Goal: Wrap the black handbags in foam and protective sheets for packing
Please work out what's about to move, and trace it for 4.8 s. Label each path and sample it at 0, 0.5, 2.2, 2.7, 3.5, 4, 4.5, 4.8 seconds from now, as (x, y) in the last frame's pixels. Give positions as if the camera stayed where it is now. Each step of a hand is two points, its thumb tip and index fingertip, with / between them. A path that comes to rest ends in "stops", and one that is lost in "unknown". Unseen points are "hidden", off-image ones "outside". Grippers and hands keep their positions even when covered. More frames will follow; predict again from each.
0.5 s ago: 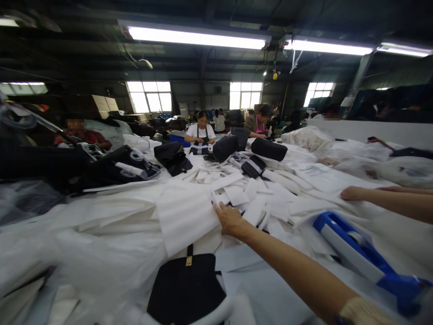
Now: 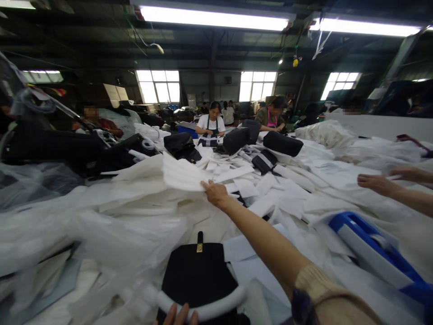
ribbed white foam sheet: (184, 174) (202, 182) (199, 187) stops
thin translucent protective sheet: (254, 262) (254, 262) (254, 262) (254, 262) (254, 262) (254, 262) (266, 264) (272, 270)
right hand: (209, 190)/(202, 183) (224, 181)/(223, 176) (232, 224)/(224, 212) (309, 244)/(298, 227) outside outside (275, 268)/(279, 275) (282, 264)/(297, 262)

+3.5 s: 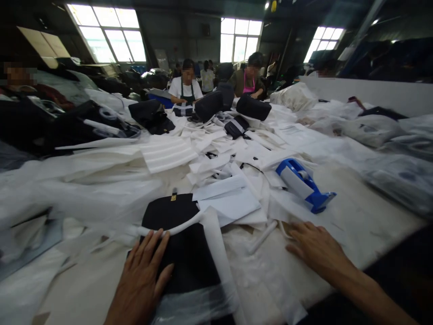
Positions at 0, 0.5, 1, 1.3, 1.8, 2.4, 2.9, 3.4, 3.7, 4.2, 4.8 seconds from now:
thin translucent protective sheet: (227, 199) (227, 199) (221, 201) (223, 202) (224, 201) (220, 201) (225, 189) (250, 161) (259, 145) (231, 173) (230, 198)
right hand: (291, 240)/(287, 235) (278, 224)/(278, 222) (224, 201)/(227, 205) (225, 195)/(237, 193) (239, 190)/(247, 197) (228, 211)/(240, 217) (233, 184)/(238, 186) (252, 151)/(257, 150) (269, 123)/(276, 121) (234, 197)/(230, 192) (226, 192)/(233, 195)

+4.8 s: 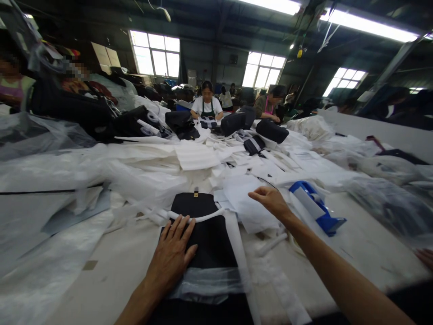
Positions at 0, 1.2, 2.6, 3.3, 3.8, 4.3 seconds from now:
thin translucent protective sheet: (249, 202) (249, 199) (188, 230) (210, 236) (207, 221) hidden
left hand: (192, 243)/(196, 221) (192, 244)/(196, 221) (191, 251)/(193, 239) (190, 251)/(195, 240) unknown
right hand: (249, 194)/(253, 199) (259, 190)/(265, 193) (223, 233)/(218, 234) (210, 187)/(215, 187) (211, 182)/(213, 188) unknown

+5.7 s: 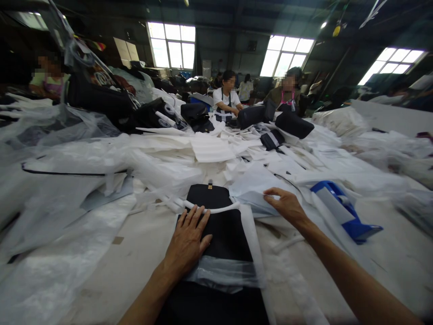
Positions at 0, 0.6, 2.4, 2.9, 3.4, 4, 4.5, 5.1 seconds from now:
thin translucent protective sheet: (256, 201) (259, 205) (198, 229) (202, 237) (213, 241) (209, 244) stops
right hand: (264, 196)/(263, 195) (270, 204)/(271, 206) (192, 215)/(193, 203) (196, 232)/(198, 208) (197, 251)/(199, 216) (195, 251)/(200, 216) (194, 252)/(201, 213) (220, 215)/(221, 209)

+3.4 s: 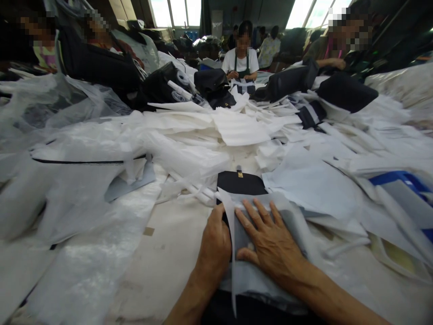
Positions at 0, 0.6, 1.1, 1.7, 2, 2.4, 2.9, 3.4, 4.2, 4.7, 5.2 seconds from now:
black handbag with gold clasp: (252, 230) (252, 230) (252, 230) (252, 230) (252, 230) (252, 230) (252, 230) (252, 230) (253, 231) (254, 243) (255, 242)
thin translucent protective sheet: (260, 246) (253, 250) (250, 252) (255, 254) (257, 253) (252, 254) (258, 262) (260, 261) (259, 259) (262, 265) (255, 266)
left hand: (225, 214)/(228, 203) (244, 205)/(247, 190) (233, 200)/(230, 189) (227, 191)/(225, 184) (228, 193)/(230, 196) (236, 202)/(228, 200) (254, 233)/(248, 201) (255, 240)/(249, 206) (255, 244)/(250, 212) (254, 241)/(253, 209) (245, 232)/(246, 219)
right hand: (237, 250)/(236, 211) (236, 250)/(237, 212) (235, 252)/(239, 209) (263, 212)/(262, 203) (260, 219)/(267, 211) (259, 219)/(269, 212) (267, 227)/(269, 198) (262, 195)/(260, 178) unknown

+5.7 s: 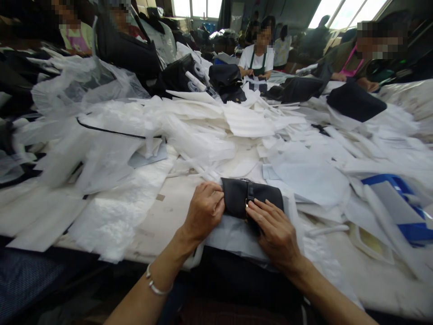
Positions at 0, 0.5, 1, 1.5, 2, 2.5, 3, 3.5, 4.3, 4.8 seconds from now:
thin translucent protective sheet: (240, 235) (240, 235) (240, 235) (240, 235) (240, 235) (240, 235) (240, 235) (240, 235) (245, 236) (249, 237)
left hand: (224, 198)/(229, 201) (253, 259)/(257, 250) (247, 259)/(255, 247) (258, 293)/(256, 230) (250, 265)/(257, 231) (259, 283)/(260, 233) (268, 293)/(263, 237) (255, 289)/(263, 246) (226, 248)/(228, 247) (266, 282)/(266, 232)
right hand: (263, 218)/(245, 208) (251, 216)/(247, 212) (249, 237)/(240, 223) (259, 240)/(248, 243) (326, 272)/(323, 276) (317, 248)/(312, 231) (294, 232)/(289, 219) (270, 252)/(259, 227) (262, 249)/(247, 229) (259, 249)/(244, 236)

